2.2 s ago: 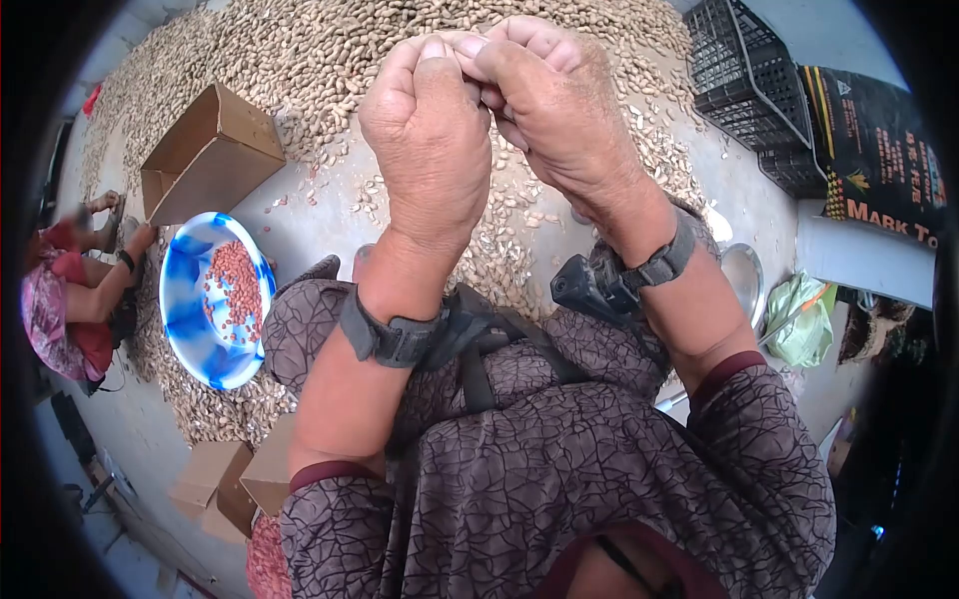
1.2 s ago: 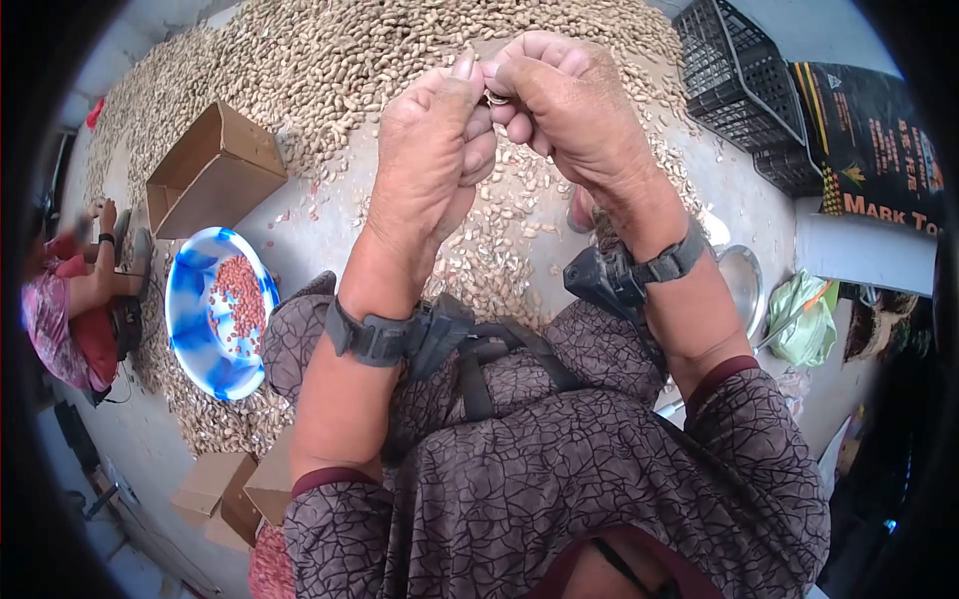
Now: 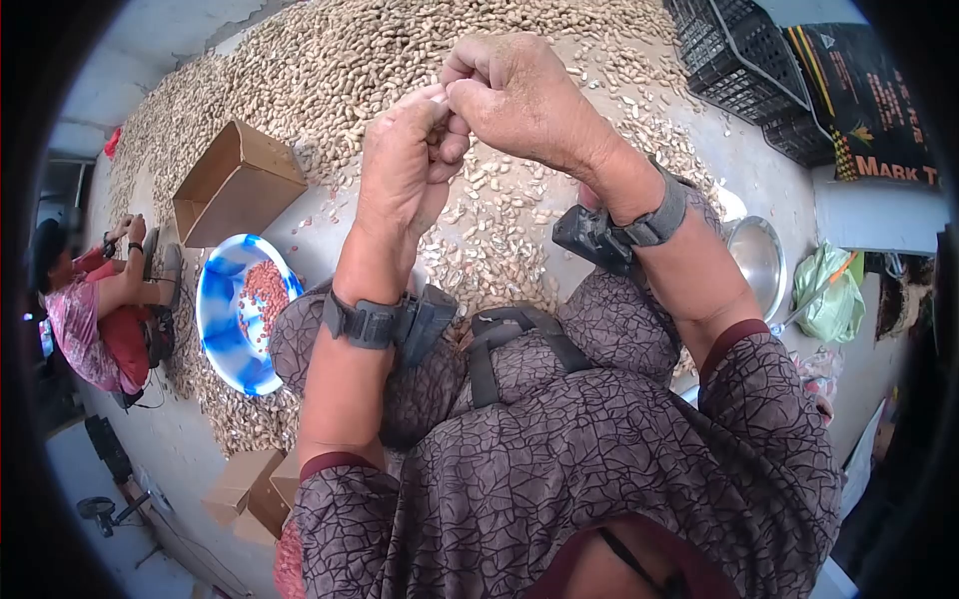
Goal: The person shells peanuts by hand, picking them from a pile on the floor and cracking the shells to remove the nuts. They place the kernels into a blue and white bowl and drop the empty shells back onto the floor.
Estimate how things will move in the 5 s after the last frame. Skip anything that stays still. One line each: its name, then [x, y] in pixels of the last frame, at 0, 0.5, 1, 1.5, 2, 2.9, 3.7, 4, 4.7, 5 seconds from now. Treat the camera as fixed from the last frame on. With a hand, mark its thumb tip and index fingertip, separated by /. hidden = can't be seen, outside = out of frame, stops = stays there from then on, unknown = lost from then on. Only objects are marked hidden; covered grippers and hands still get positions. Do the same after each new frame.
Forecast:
left hand: [447, 99]/[462, 93] [419, 127]/[447, 124] [458, 181]/[516, 131] [437, 108]/[498, 110] outside/[330, 6] [473, 137]/[483, 143] [479, 117]/[489, 121] [479, 115]/[486, 118] [476, 122]/[480, 120] [473, 125]/[477, 130]
right hand: [456, 93]/[461, 90] [465, 118]/[451, 111] [511, 187]/[492, 169] [606, 270]/[614, 246] [588, 96]/[590, 97] [556, 170]/[555, 169] [491, 110]/[485, 109] [489, 109]/[485, 111] [482, 110]/[477, 116] [483, 116]/[478, 120]

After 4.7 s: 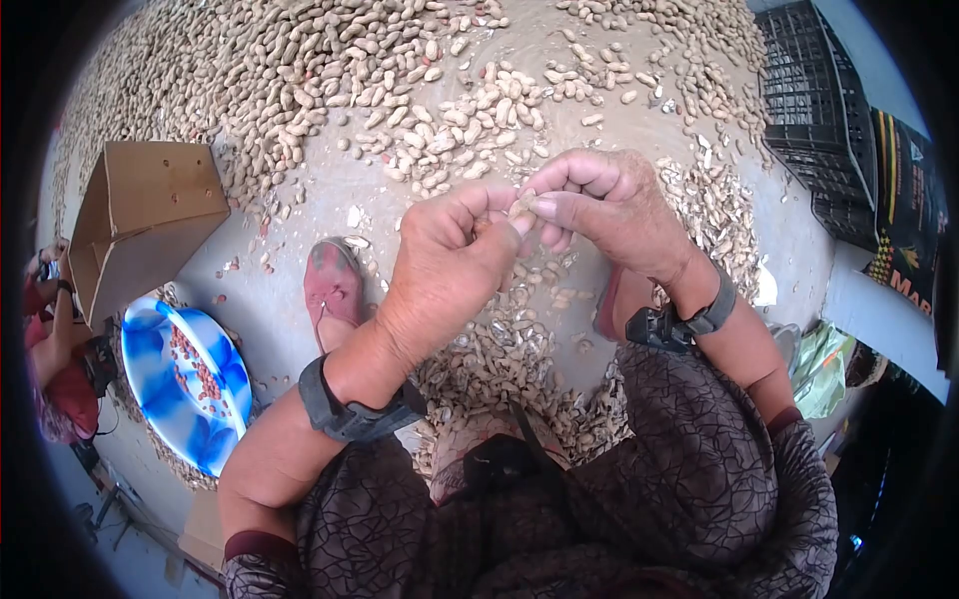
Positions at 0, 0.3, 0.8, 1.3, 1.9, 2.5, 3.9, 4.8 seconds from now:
left hand: [523, 219]/[527, 204] [515, 224]/[520, 229] [507, 214]/[517, 230] [500, 209]/[523, 218] [518, 207]/[524, 216] [515, 204]/[521, 219] [503, 200]/[510, 201] [500, 202]/[518, 209]
right hand: [544, 198]/[526, 198] [541, 211]/[528, 213] [538, 199]/[526, 210] [539, 184]/[524, 191] [529, 220]/[523, 220] [539, 206]/[524, 218] [530, 209]/[520, 212] [542, 203]/[541, 200]

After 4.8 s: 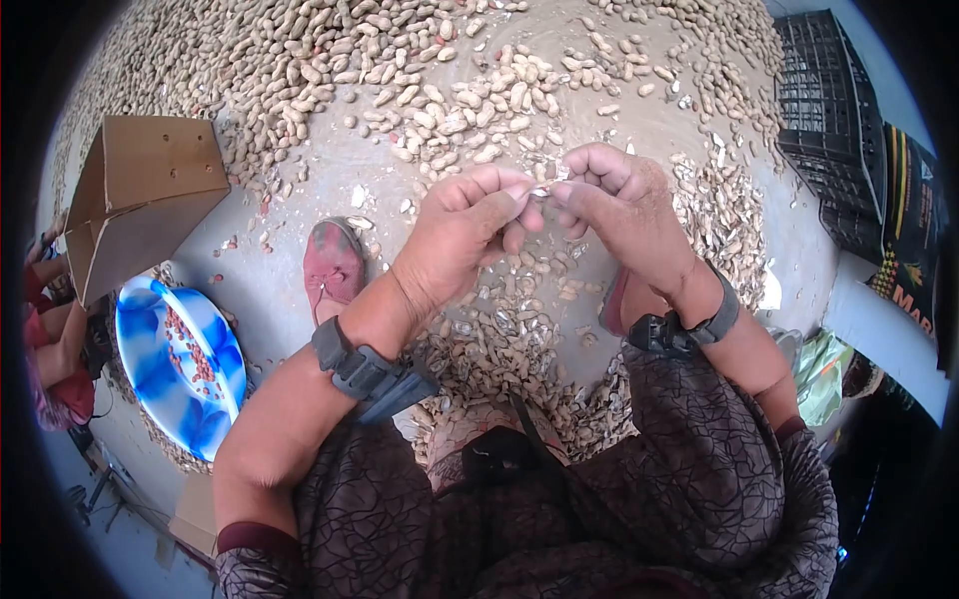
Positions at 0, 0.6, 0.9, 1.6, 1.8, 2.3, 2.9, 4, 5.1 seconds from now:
peanut in shell: [541, 192] [545, 190] [548, 210] [538, 200] [532, 204] [529, 208] [544, 209] hidden hidden
left hand: [518, 187]/[536, 195] [526, 207]/[526, 209] [535, 217]/[541, 205] [528, 192]/[532, 206] [519, 202]/[526, 210] [533, 211]/[536, 215] [537, 216]/[546, 235] [512, 217]/[526, 228] [166, 244]/[180, 235]
right hand: [563, 190]/[560, 187] [556, 195]/[545, 197] [557, 207]/[538, 210] [554, 204]/[534, 207] [549, 203]/[529, 206] [549, 211]/[527, 215] [547, 223]/[542, 223] [580, 223]/[594, 210] [571, 209]/[566, 209]

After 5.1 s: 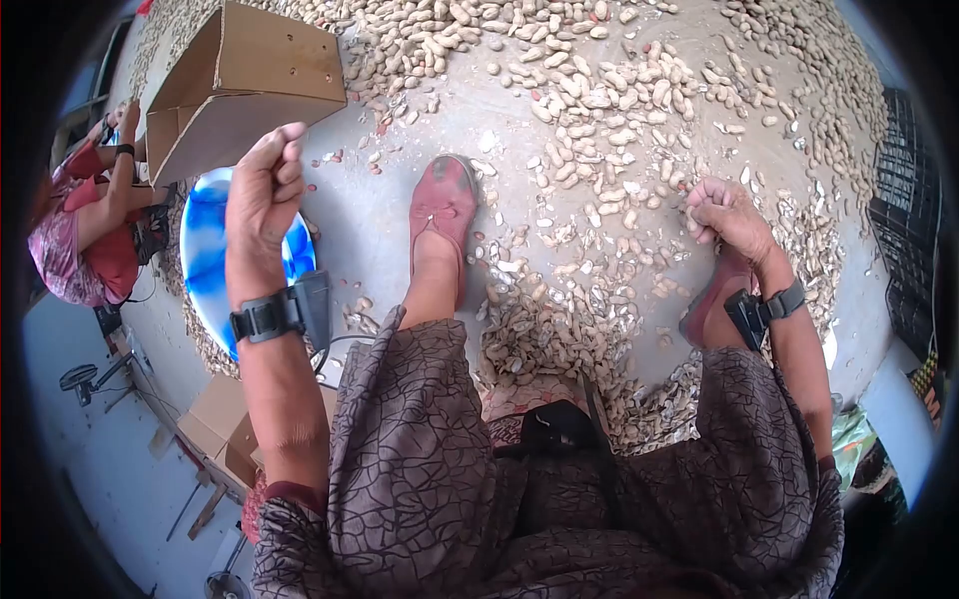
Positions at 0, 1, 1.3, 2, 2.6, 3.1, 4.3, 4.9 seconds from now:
peanut in shell: hidden [716, 179] [726, 177] [735, 193] [737, 190] [732, 198] hidden [706, 164]
left hand: [279, 133]/[298, 128] [710, 176]/[718, 171] [721, 192]/[735, 179] [734, 234]/[757, 216] [729, 225]/[753, 191] [732, 233]/[745, 205] [701, 124]/[713, 130] [702, 156]/[715, 154]
right hand: [693, 211]/[689, 210] [730, 179]/[721, 166] [740, 183]/[730, 151] [732, 206]/[696, 169] [744, 211]/[694, 174] [709, 216]/[700, 199] [717, 132]/[708, 155] [723, 162]/[712, 174]

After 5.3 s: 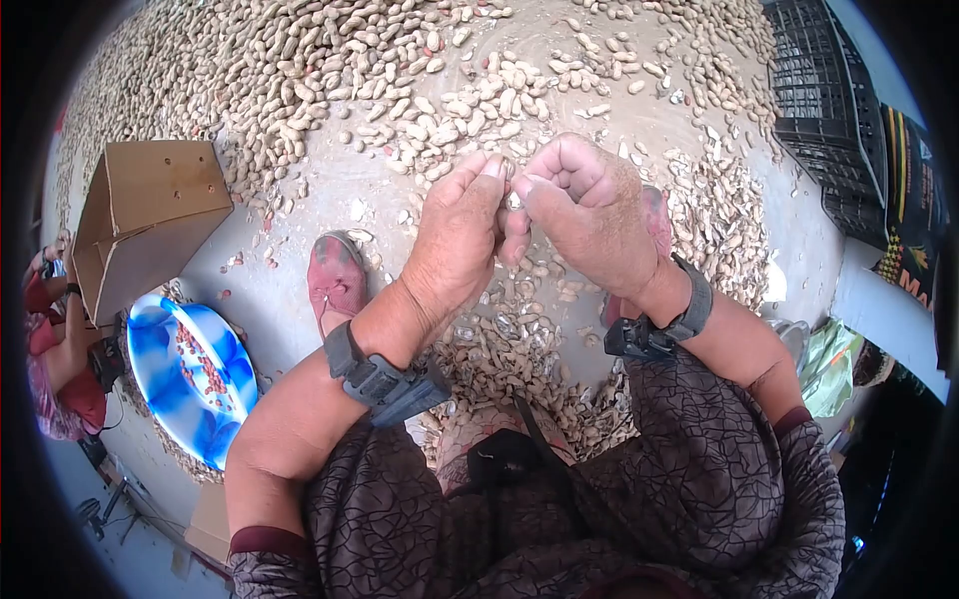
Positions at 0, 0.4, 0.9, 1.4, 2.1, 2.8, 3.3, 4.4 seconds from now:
peanut in shell: [512, 192] [505, 211] [524, 210] hidden hidden hidden hidden hidden
left hand: [502, 164]/[517, 180] [501, 179]/[512, 202] [513, 213]/[530, 225] [474, 208]/[499, 204] [477, 211]/[500, 213] [519, 222]/[526, 218] [512, 196]/[530, 209] [529, 201]/[545, 212]
right hand: [526, 186]/[532, 201] [513, 242]/[530, 222] [541, 207]/[541, 199] [630, 131]/[639, 125] [569, 197]/[566, 192] [533, 221]/[535, 207] [529, 228]/[550, 217] [536, 229]/[566, 231]

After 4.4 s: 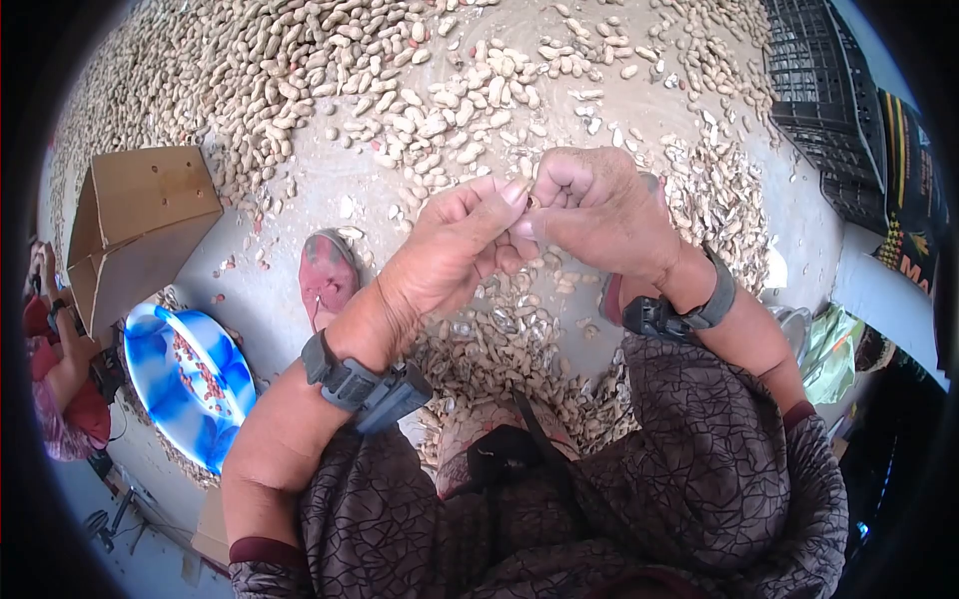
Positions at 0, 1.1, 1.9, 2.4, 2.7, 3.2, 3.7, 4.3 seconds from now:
peanut in shell: [529, 202] [521, 233] [544, 214] [543, 208] [538, 210] [549, 218] [518, 256] hidden
left hand: [518, 191]/[537, 203] [513, 208]/[521, 253] [521, 220]/[538, 223] [518, 203]/[535, 222] [510, 201]/[522, 224] [515, 222]/[533, 219] [514, 257]/[533, 256] [496, 261]/[517, 262]
right hand: [528, 221]/[560, 221] [534, 245]/[544, 238] [543, 227]/[551, 219] [537, 229]/[559, 222] [535, 226]/[540, 219] [547, 236]/[560, 226] [527, 271]/[521, 253] [548, 241]/[554, 237]

